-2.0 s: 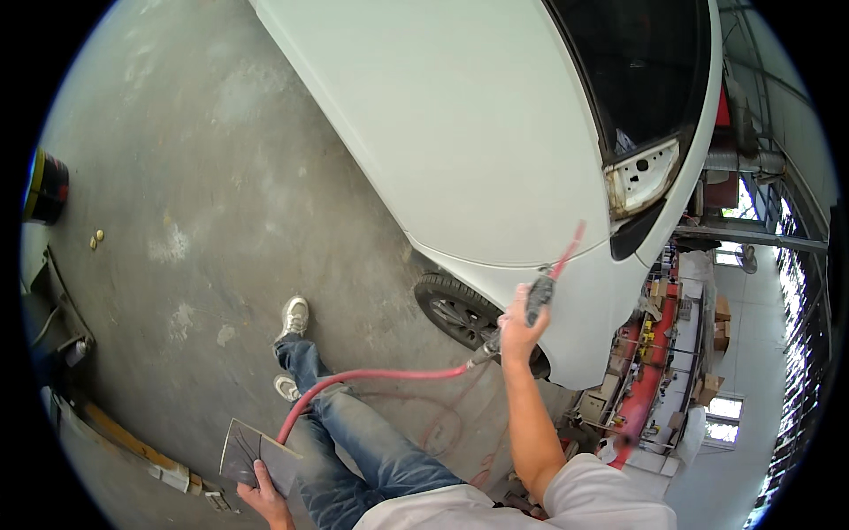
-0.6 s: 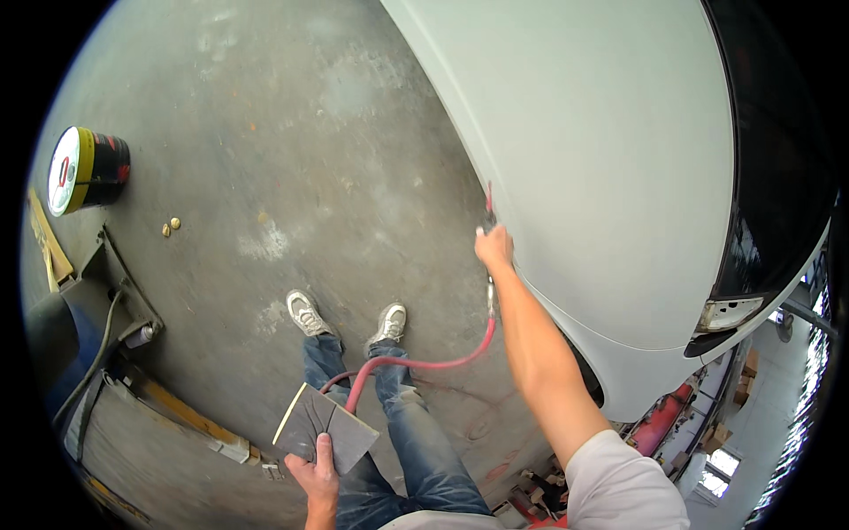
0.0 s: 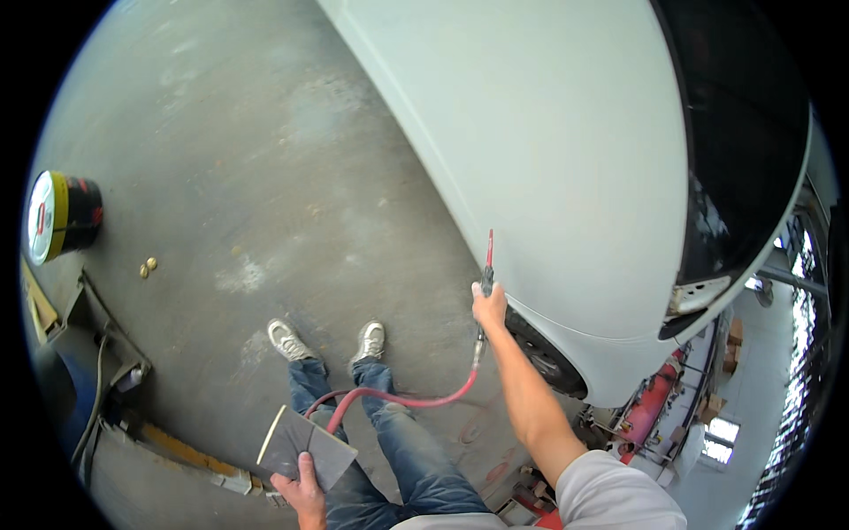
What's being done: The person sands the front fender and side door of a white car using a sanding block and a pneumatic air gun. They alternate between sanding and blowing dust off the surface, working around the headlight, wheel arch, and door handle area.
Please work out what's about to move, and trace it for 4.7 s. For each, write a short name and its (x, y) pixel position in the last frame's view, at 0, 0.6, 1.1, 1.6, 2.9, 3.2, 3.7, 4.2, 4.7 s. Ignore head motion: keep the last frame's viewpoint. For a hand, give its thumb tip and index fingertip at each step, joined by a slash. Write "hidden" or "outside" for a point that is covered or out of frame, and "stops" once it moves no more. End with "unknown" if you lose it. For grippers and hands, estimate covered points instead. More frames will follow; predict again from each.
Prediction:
air blow gun with red nozzle: (487, 281) (522, 323) (639, 321) (660, 263) (427, 34) (397, 65) (370, 60) (423, 111) (440, 170)
gray and yellow sanding pad: (305, 449) (302, 451) (204, 498) (180, 520) (235, 464) (257, 420) (269, 375) (265, 408) (266, 418)
red air hose: (402, 400) (417, 425) (433, 419) (417, 409) (361, 284) (348, 275) (348, 244) (337, 285) (371, 341)
left hand: (301, 454)/(303, 456) (298, 454)/(297, 450) (195, 512)/(196, 487) outside/(164, 502) (230, 464)/(233, 454) (253, 431)/(256, 429) (266, 382)/(270, 381) (261, 419)/(259, 423) (266, 428)/(266, 433)
right hand: (476, 285)/(488, 293) (508, 329)/(510, 337) (627, 316)/(624, 328) (648, 251)/(647, 270) (416, 46)/(437, 45) (391, 83)/(412, 74) (364, 74)/(382, 71) (404, 110)/(422, 113) (430, 173)/(446, 178)

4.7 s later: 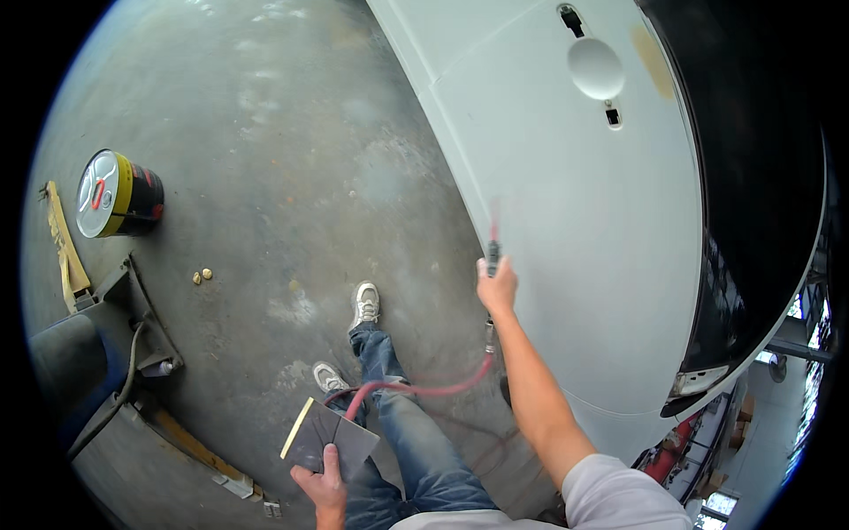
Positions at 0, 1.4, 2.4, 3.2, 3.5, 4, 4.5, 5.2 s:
air blow gun with red nozzle: (494, 257) (519, 360) (483, 320) (579, 411) (570, 273) (526, 143) (570, 111) outside
gray and yellow sanding pad: (328, 440) (347, 472) (310, 493) (258, 511) (199, 479) (192, 463) (118, 235) (265, 32)
red air hose: (418, 390) (432, 456) (356, 409) (407, 464) (386, 462) (341, 364) (385, 201) (563, 79)
left hand: (327, 448)/(324, 452) (346, 477)/(342, 478) (313, 500)/(301, 486) (279, 521)/(253, 497) (224, 487)/(192, 468) (195, 462)/(190, 462) (112, 240)/(118, 236) outside/(292, 41)
right hand: (485, 259)/(497, 264) (517, 360)/(524, 366) (471, 321)/(477, 327) (569, 408)/(564, 415) (569, 283)/(563, 286) (512, 141)/(522, 159) (559, 95)/(552, 108) outside

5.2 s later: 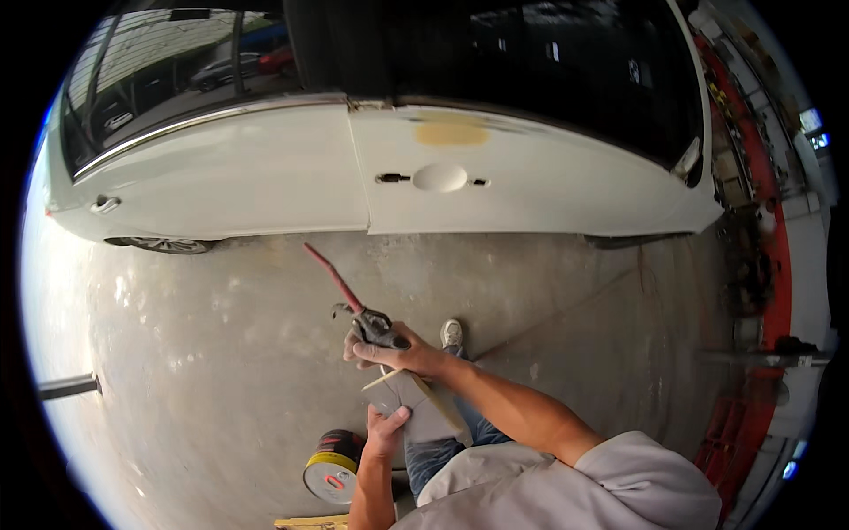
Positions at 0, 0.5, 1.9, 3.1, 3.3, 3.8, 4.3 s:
air blow gun with red nozzle: (374, 326) (361, 339) (330, 378) (344, 390) (347, 386) (356, 388) (354, 375)
gray and yellow sanding pad: (413, 407) (398, 348) (420, 225) (491, 212) (485, 203) (518, 192) (374, 149)
red air hose: (497, 346) (478, 330) (383, 368) (386, 369) (390, 366) (395, 365) (396, 358)
left hand: (402, 409)/(406, 389) (384, 389)/(387, 385) (352, 416)/(356, 414) (363, 420)/(366, 420) (369, 419)/(372, 417) (379, 419)/(380, 416) (376, 407)/(379, 405)
right hand: (360, 347)/(355, 346) (413, 349)/(405, 338) (432, 192)/(424, 204) (506, 189)/(505, 204) (492, 187)/(503, 193) (522, 192)/(528, 183) (389, 170)/(373, 150)

